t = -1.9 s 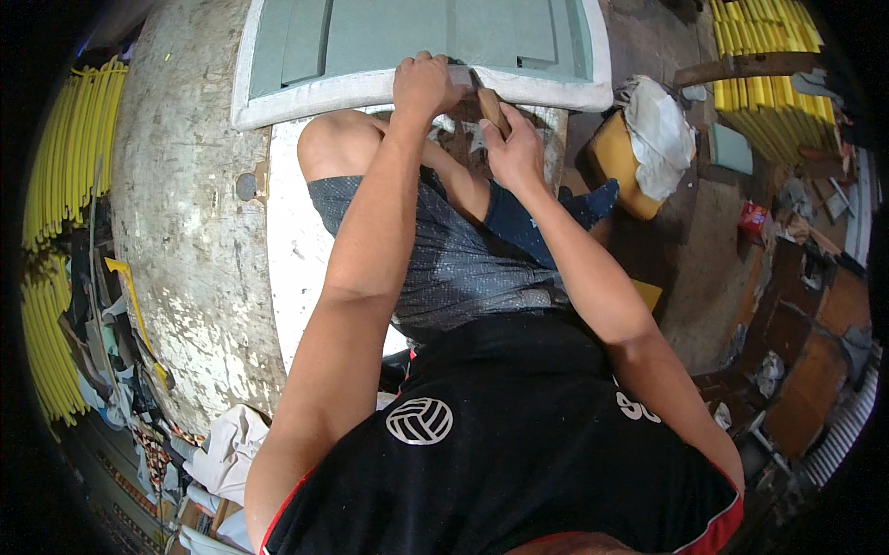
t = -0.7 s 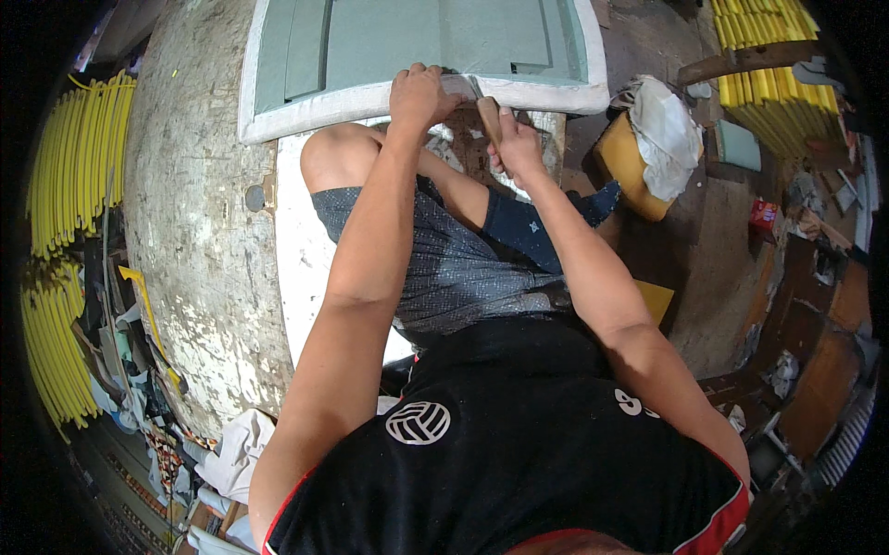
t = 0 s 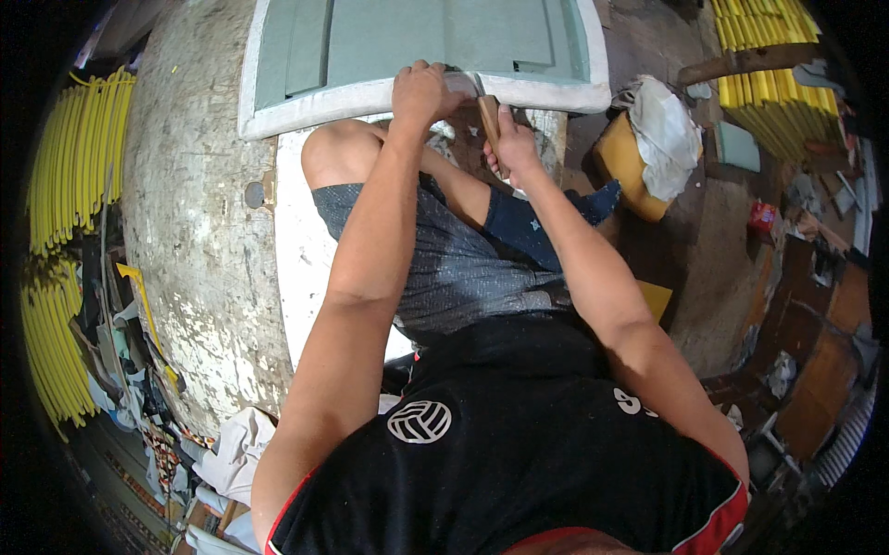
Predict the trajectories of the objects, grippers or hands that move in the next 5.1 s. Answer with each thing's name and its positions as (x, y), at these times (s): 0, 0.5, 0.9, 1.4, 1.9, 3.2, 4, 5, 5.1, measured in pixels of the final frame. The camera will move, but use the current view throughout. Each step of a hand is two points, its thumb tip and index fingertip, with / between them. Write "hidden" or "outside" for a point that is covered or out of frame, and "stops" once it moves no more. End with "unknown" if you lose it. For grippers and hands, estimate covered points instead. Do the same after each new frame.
wooden-handled pronged tool: (489, 114) (524, 89) (504, 139) (470, 109) (471, 107) (471, 104) (472, 115) (465, 109) (466, 109)
left hand: (461, 94)/(439, 71) (460, 88)/(449, 69) (421, 72)/(410, 58) (447, 101)/(411, 72) (461, 98)/(414, 76) (462, 101)/(414, 75) (453, 101)/(419, 79) (456, 95)/(417, 76) (456, 94)/(417, 76)
right hand: (502, 105)/(483, 135) (524, 90)/(509, 108) (509, 153)/(518, 141) (475, 125)/(479, 103) (478, 117)/(480, 96) (482, 130)/(479, 99) (476, 128)/(486, 106) (470, 119)/(480, 103) (472, 118)/(480, 105)

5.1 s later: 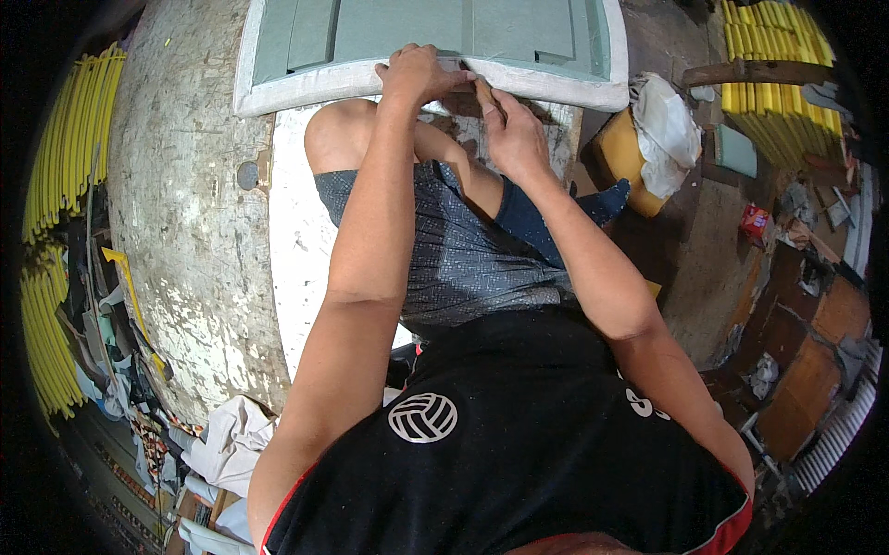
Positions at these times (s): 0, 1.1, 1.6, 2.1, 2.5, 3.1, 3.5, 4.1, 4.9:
wooden-handled pronged tool: (483, 94) (480, 110) (487, 98) (475, 94) (476, 91) (465, 89) (466, 81) (471, 89) (476, 109)
left hand: (473, 78)/(431, 55) (452, 82)/(429, 55) (446, 79)/(425, 57) (453, 76)/(418, 53) (457, 73)/(422, 57) (458, 71)/(418, 56) (459, 71)/(421, 55) (441, 69)/(421, 55) (426, 69)/(420, 59)
right hand: (490, 104)/(498, 91) (499, 89)/(473, 109) (491, 112)/(498, 94) (477, 105)/(485, 86) (476, 99)/(482, 83) (471, 102)/(474, 82) (478, 109)/(475, 77) (475, 97)/(483, 102) (489, 94)/(469, 124)

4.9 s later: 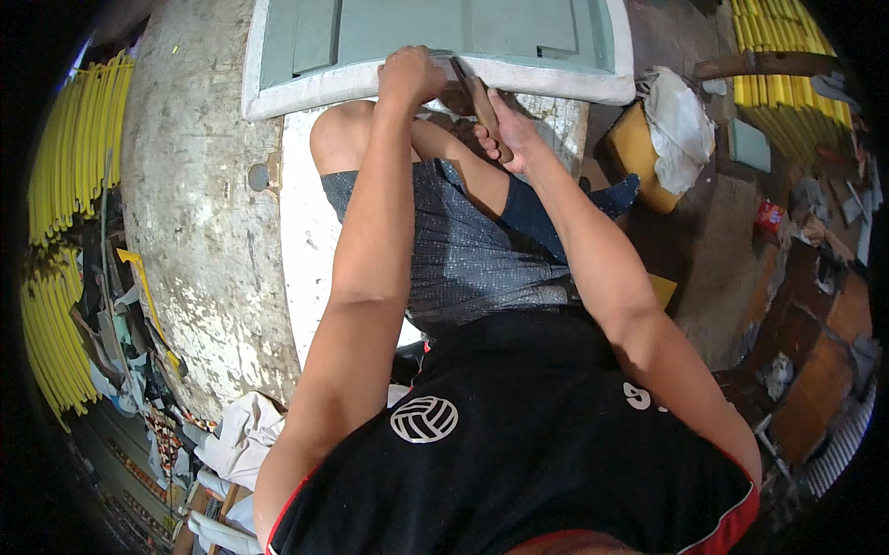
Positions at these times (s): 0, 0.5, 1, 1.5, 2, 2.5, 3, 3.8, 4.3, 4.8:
wooden-handled pronged tool: (482, 105) (475, 97) (525, 93) (541, 133) (551, 127) (553, 127) (541, 126) (525, 93) (520, 95) (511, 51)
green panel with white fabric edging: (438, 28) (435, 26) (437, 23) outside outside outside (469, 2) (471, 19) (467, 26) (464, 25)
left hand: (431, 67)/(425, 57) (433, 64)/(427, 56) (439, 74)/(429, 55) (442, 78)/(433, 59) (463, 85)/(448, 59) (508, 85)/(487, 56) (462, 77)/(443, 58) (511, 69)/(475, 51) (510, 71)/(475, 57) (499, 68)/(474, 58)
right hand: (494, 89)/(476, 121) (483, 89)/(474, 114) (523, 101)/(534, 106) (539, 145)/(550, 138) (552, 139)/(557, 137) (545, 142)/(551, 138) (542, 147)/(550, 125) (532, 108)/(535, 87) (526, 107)/(532, 84) (519, 70)/(525, 50)

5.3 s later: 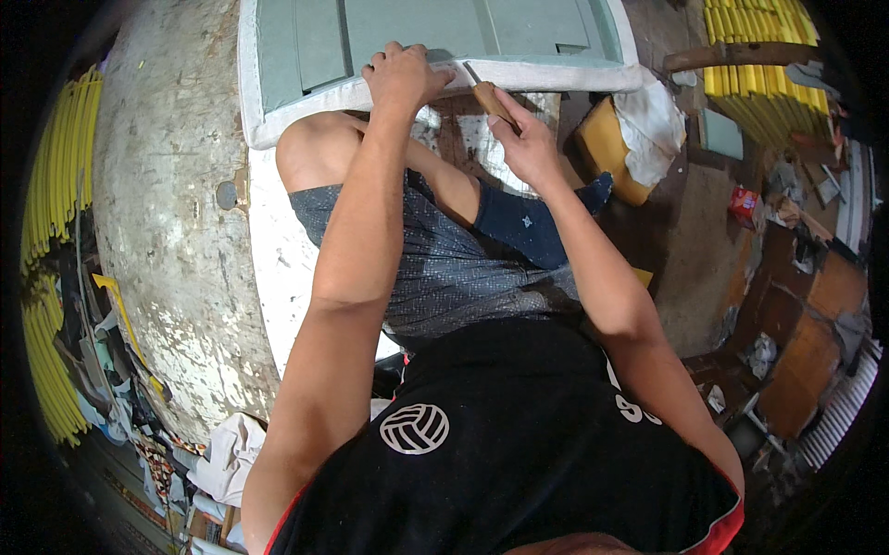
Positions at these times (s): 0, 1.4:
right hand: (494, 121)/(501, 95) (519, 87)/(485, 100)

